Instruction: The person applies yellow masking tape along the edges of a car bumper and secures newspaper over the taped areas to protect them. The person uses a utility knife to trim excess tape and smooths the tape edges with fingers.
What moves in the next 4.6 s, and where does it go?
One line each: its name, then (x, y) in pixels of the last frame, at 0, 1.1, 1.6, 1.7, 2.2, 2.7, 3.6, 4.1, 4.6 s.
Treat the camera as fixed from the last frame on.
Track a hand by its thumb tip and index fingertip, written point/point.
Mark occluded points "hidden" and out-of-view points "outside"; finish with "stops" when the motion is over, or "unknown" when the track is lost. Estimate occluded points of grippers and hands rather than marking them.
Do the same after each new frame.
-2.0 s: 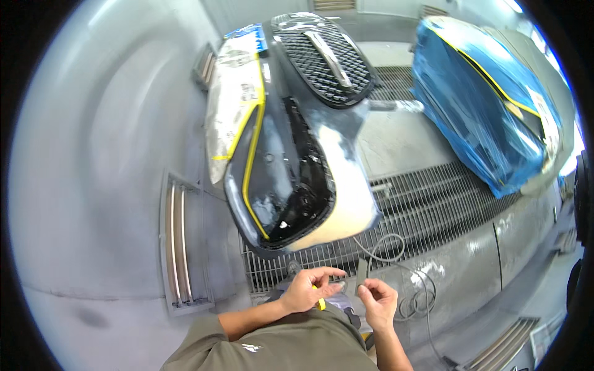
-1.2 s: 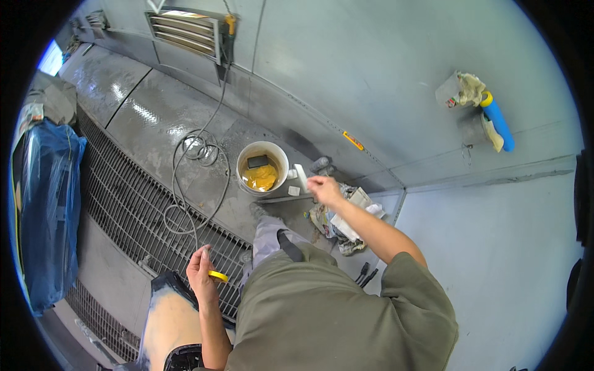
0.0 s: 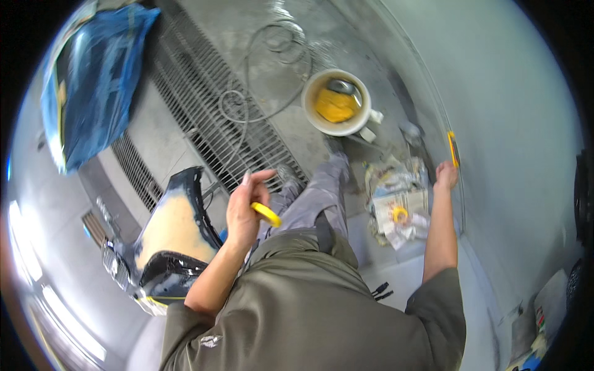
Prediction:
yellow masking tape roll: (266, 214) (119, 164) (110, 47) (115, 16) hidden hidden hidden outside (93, 118)
left hand: (244, 177)/(270, 175) (124, 181)/(114, 178) (108, 59)/(105, 59) (109, 27)/(106, 27) unknown
right hand: (441, 161)/(441, 158) (136, 178)/(121, 172) (111, 61)/(108, 52) (115, 29)/(114, 21) unknown

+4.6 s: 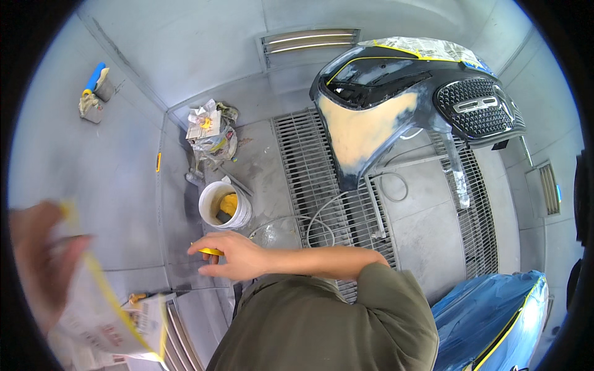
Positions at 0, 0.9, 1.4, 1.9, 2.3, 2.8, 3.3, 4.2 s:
yellow masking tape roll: (211, 251) (265, 86) (308, 74) (322, 74) (326, 83) (328, 82) (312, 91) (307, 107)
newspaper sheet with yellow taped edge: hidden (252, 28) (326, 20) (363, 38) (356, 51) (360, 56) (350, 60) (358, 52)
right hand: (204, 275)/(192, 253) (258, 80)/(261, 84) (304, 68)/(307, 72) (311, 68)/(316, 68) (322, 74)/(323, 78) (328, 73)/(326, 78) (311, 81)/(310, 84) (308, 95)/(307, 98)

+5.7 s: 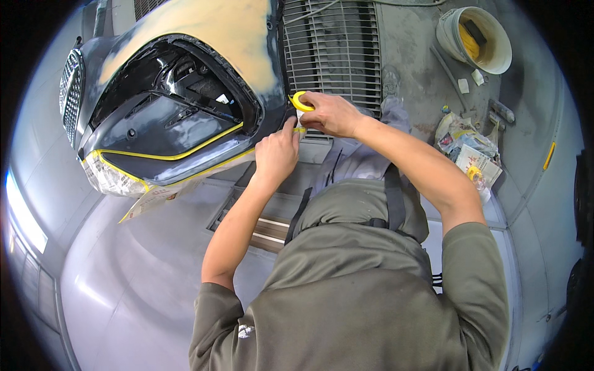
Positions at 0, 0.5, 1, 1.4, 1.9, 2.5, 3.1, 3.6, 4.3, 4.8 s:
yellow masking tape roll: (303, 101) (291, 89) (294, 85) (309, 74) (310, 89) (301, 100) (298, 99) (306, 95) (365, 53) (160, 141)
newspaper sheet with yellow taped edge: (190, 181) (205, 176) (209, 176) (211, 176) (214, 176) (217, 177) (218, 178) (226, 171) (185, 180) (166, 193)
left hand: (296, 135)/(291, 123) (288, 134)/(283, 135) (282, 133)/(276, 143) (300, 146)/(292, 136) (302, 145)/(288, 118) (309, 147)/(294, 123) (273, 174)/(277, 143) (298, 170)/(295, 143) (189, 172)/(167, 161) (155, 182)/(148, 180)
right hand: (306, 127)/(306, 121) (292, 119)/(296, 111) (291, 117)/(294, 107) (295, 103)/(304, 94) (298, 106)/(303, 107) (301, 118)/(289, 111) (289, 112)/(287, 109) (293, 101)/(294, 104) (361, 66)/(355, 55) (191, 171)/(169, 158)

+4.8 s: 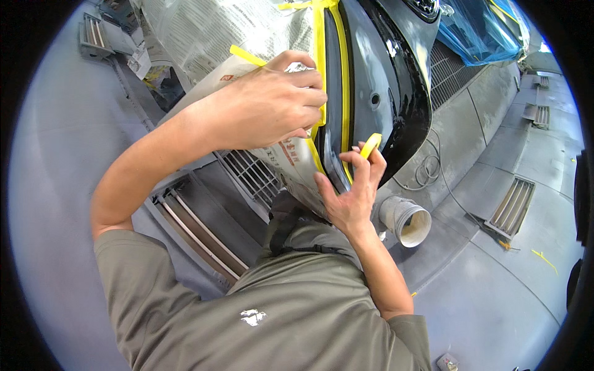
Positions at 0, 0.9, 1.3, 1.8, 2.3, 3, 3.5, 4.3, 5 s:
yellow masking tape roll: (370, 146) (364, 114) (366, 116) (364, 116) (365, 118) (307, 201) (317, 194) (295, 226) (316, 212)
newspaper sheet with yellow taped edge: (274, 153) (266, 161) (262, 143) (263, 132) (276, 143) (286, 113) stops
left hand: (301, 137)/(301, 122) (294, 127)/(318, 116) (275, 110)/(302, 75) (283, 94)/(283, 68) (287, 118)/(301, 102) (291, 199)/(294, 186) (297, 136)/(299, 130) (280, 183)/(287, 161) (288, 129)/(300, 127)
right hand: (320, 176)/(345, 155) (316, 135)/(339, 130) (317, 137)/(339, 130) (313, 137)/(337, 128) (315, 142)/(337, 127) (291, 230)/(282, 222) (310, 209)/(311, 193) (288, 259)/(280, 247) (305, 218)/(310, 198)

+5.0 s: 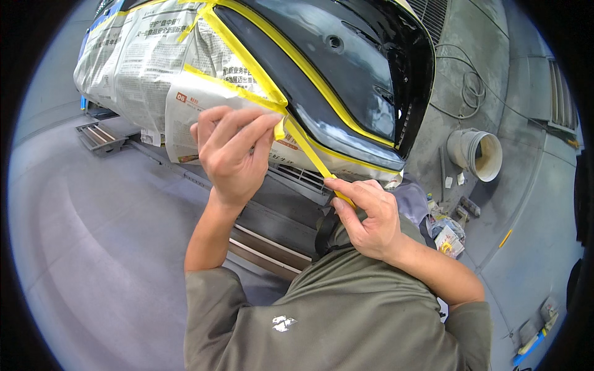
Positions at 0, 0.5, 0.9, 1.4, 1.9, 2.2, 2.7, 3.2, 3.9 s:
yellow masking tape roll: (342, 194) (337, 187) (340, 183) (339, 185) (348, 181) (351, 183) (369, 195) (365, 175) (363, 174)
left hand: (266, 127)/(271, 119) (273, 120)/(280, 111) (266, 128)/(283, 115) (267, 132)/(288, 120) (284, 151)/(304, 140) (291, 154)/(307, 140) (295, 154)/(308, 140) (310, 165)/(325, 148) (278, 140)/(282, 115)
right hand: (334, 204)/(326, 182) (332, 196)/(323, 179) (333, 192)/(325, 174) (333, 192)/(325, 175) (338, 182)/(339, 171) (344, 176)/(345, 179) (352, 181)/(356, 181) (354, 168)/(359, 174) (351, 169)/(353, 172)

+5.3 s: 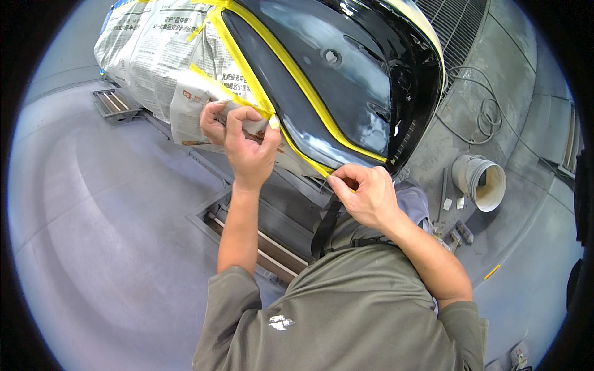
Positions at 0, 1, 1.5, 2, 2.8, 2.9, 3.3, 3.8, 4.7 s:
yellow masking tape roll: (347, 185) (345, 183) (346, 180) (344, 182) (359, 197) (365, 211) (394, 211) (392, 205) (398, 198)
left hand: (275, 122)/(257, 117) (248, 107)/(238, 95) (264, 118)/(269, 95) (242, 97)/(261, 74) (291, 158)/(302, 147) (289, 157)/(300, 145) (286, 161)/(296, 144) (296, 162)/(304, 148) (301, 171)/(314, 159)
right hand: (332, 180)/(335, 181) (331, 179)/(336, 181) (332, 177)/(336, 179) (331, 176)/(334, 177) (345, 195)/(344, 177) (352, 208)/(348, 189) (385, 217)/(378, 199) (390, 216)/(384, 209) (390, 198)/(387, 195)

